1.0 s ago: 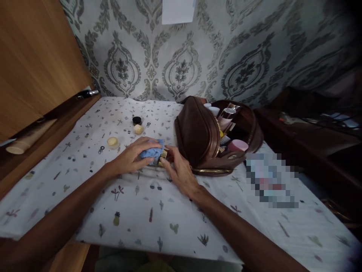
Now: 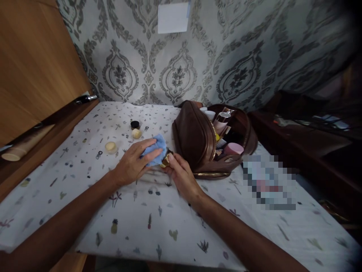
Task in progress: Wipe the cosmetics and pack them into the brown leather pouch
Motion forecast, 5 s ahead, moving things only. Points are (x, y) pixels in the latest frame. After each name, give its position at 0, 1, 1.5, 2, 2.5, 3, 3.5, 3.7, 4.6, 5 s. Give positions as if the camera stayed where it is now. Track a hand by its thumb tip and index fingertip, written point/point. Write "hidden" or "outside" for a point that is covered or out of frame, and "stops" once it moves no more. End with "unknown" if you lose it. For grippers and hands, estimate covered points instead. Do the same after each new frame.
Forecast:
blue cloth: (155, 150) (142, 146) (143, 147) (145, 149) (146, 152) (151, 155) (154, 172) (159, 179) (145, 162) (149, 159)
frosted jar with gold lid: (163, 158) (156, 159) (154, 158) (161, 160) (158, 161) (157, 165) (159, 163) (159, 162) (152, 173) (161, 165)
left hand: (153, 162)/(163, 151) (153, 146)/(149, 154) (148, 141)/(153, 147) unknown
right hand: (169, 153)/(165, 158) (161, 165)/(160, 152) (158, 169)/(168, 144) (155, 175)/(163, 150) (152, 174)/(160, 151) (149, 178)/(157, 155) (152, 175)/(158, 154) (154, 177)/(157, 153) (148, 185)/(149, 160) (151, 179)/(157, 153)

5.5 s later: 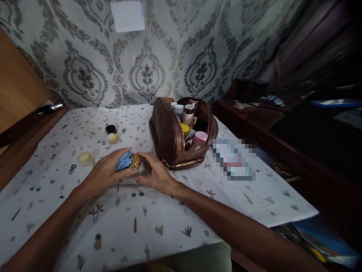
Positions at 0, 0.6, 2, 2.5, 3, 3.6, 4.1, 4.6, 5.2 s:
blue cloth: (124, 161) (125, 164) (115, 178) (118, 160) (125, 158) (134, 156) (121, 153) (114, 169) (114, 169)
frosted jar with gold lid: (140, 164) (142, 166) (135, 164) (134, 168) (131, 173) (145, 156) (141, 157) (145, 163) (203, 62)
left hand: (135, 167)/(132, 151) (134, 171)/(134, 153) (125, 153)/(124, 173) (131, 158)/(128, 154) unknown
right hand: (134, 178)/(134, 155) (130, 180)/(135, 154) (131, 179)/(138, 151) (129, 184)/(135, 157) (129, 191)/(130, 162) (150, 149)/(143, 152) (152, 147)/(141, 155) (159, 157)/(146, 153) (208, 54)/(203, 67)

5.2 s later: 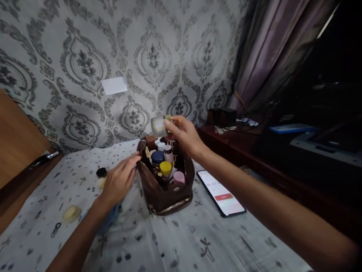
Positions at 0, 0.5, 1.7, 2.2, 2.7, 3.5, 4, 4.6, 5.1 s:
frosted jar with gold lid: (161, 125) (151, 139) (152, 147) stops
left hand: (134, 167)/(141, 158) (134, 167)/(140, 158) (134, 169)/(141, 158) (132, 168)/(140, 159) (140, 165)/(146, 156) (143, 169)/(143, 153) (142, 181)/(141, 167) (137, 208)/(144, 204) (134, 209)/(140, 208)
right hand: (162, 122)/(165, 125) (149, 138)/(153, 138) (152, 148)/(153, 144) (174, 147)/(169, 148) (173, 165)/(168, 167) (156, 159)/(154, 156) unknown

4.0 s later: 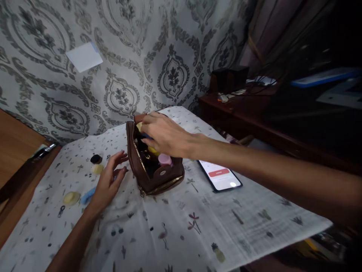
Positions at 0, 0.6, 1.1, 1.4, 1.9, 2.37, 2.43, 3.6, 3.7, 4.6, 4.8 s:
blue cloth: (89, 196) (89, 196) (89, 196) (89, 196) (89, 196) (89, 196) (89, 196) (89, 196) (89, 196) (95, 210) (94, 208)
small jar with black lid: (96, 159) (96, 159) (96, 159) (96, 159) (97, 161) (88, 175) (88, 175) (95, 186) (99, 187) (116, 202) (117, 204)
tiny jar with cream lid: (97, 169) (97, 169) (97, 169) (97, 169) (93, 171) (88, 181) stops
left hand: (126, 166)/(125, 152) (127, 191)/(134, 186) (123, 192)/(129, 191) (100, 182)/(106, 174) (94, 169)/(101, 156) (86, 164)/(81, 175) (86, 166)/(84, 173) (98, 188)/(95, 184) (103, 189)/(100, 185) (103, 201)/(110, 194) (102, 198)/(110, 188)

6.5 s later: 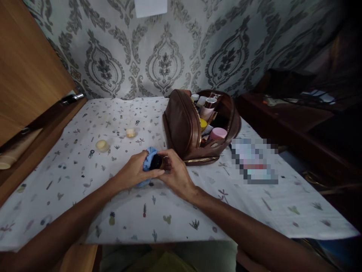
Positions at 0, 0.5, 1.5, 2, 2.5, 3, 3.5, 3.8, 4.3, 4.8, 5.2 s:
blue cloth: (148, 162) (145, 158) (148, 158) (144, 163) (140, 178) (140, 171) (150, 141) (191, 143) (184, 149) stops
small jar with black lid: (156, 162) (153, 160) (157, 160) (154, 161) (157, 157) (159, 158) (167, 159) (240, 107) (206, 131) (208, 134) (208, 134)
left hand: (162, 168)/(150, 165) (161, 165)/(141, 165) (160, 171)/(153, 146) (159, 170)/(146, 165) (156, 172)/(153, 172) (156, 160)/(143, 168) (164, 133)/(156, 141) (185, 142)/(204, 135) (176, 149)/(198, 137) (174, 150)/(198, 137) (171, 151)/(198, 137)
right hand: (153, 169)/(155, 156) (150, 171)/(148, 152) (155, 164)/(154, 155) (153, 169)/(155, 158) (155, 165)/(158, 151) (159, 165)/(157, 152) (167, 167)/(170, 146) (244, 113)/(246, 95) (208, 136)/(206, 128) (215, 128)/(218, 129) (228, 123)/(232, 135)

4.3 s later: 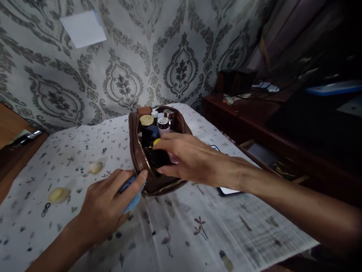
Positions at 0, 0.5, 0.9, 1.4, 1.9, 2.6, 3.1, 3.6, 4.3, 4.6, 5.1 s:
blue cloth: (130, 193) (131, 195) (132, 195) (127, 208) (112, 200) (61, 190) (89, 202) (94, 202) (101, 213) (97, 221) (98, 218)
pale yellow cream jar: (58, 196) (58, 196) (58, 196) (58, 196) (58, 196) (81, 197) (101, 198) (110, 198) (109, 201) (108, 205) (110, 198)
left hand: (125, 192)/(146, 173) (124, 193)/(146, 172) (123, 195)/(146, 172) (124, 201)/(144, 182) (107, 199)/(117, 184) (62, 182)/(59, 186) (97, 190)/(96, 190) (89, 191)/(100, 191) (105, 203)/(110, 197) (99, 202)/(108, 202) (106, 208)/(111, 191)
right hand: (159, 167)/(155, 159) (160, 160)/(162, 161) (168, 155)/(176, 166) (176, 161)/(170, 163) (176, 191)/(166, 186) (102, 215)/(98, 216) (102, 209)/(102, 200) (102, 211)/(112, 194) (96, 220)/(111, 201) (103, 218)/(106, 204) (102, 207)/(111, 196)

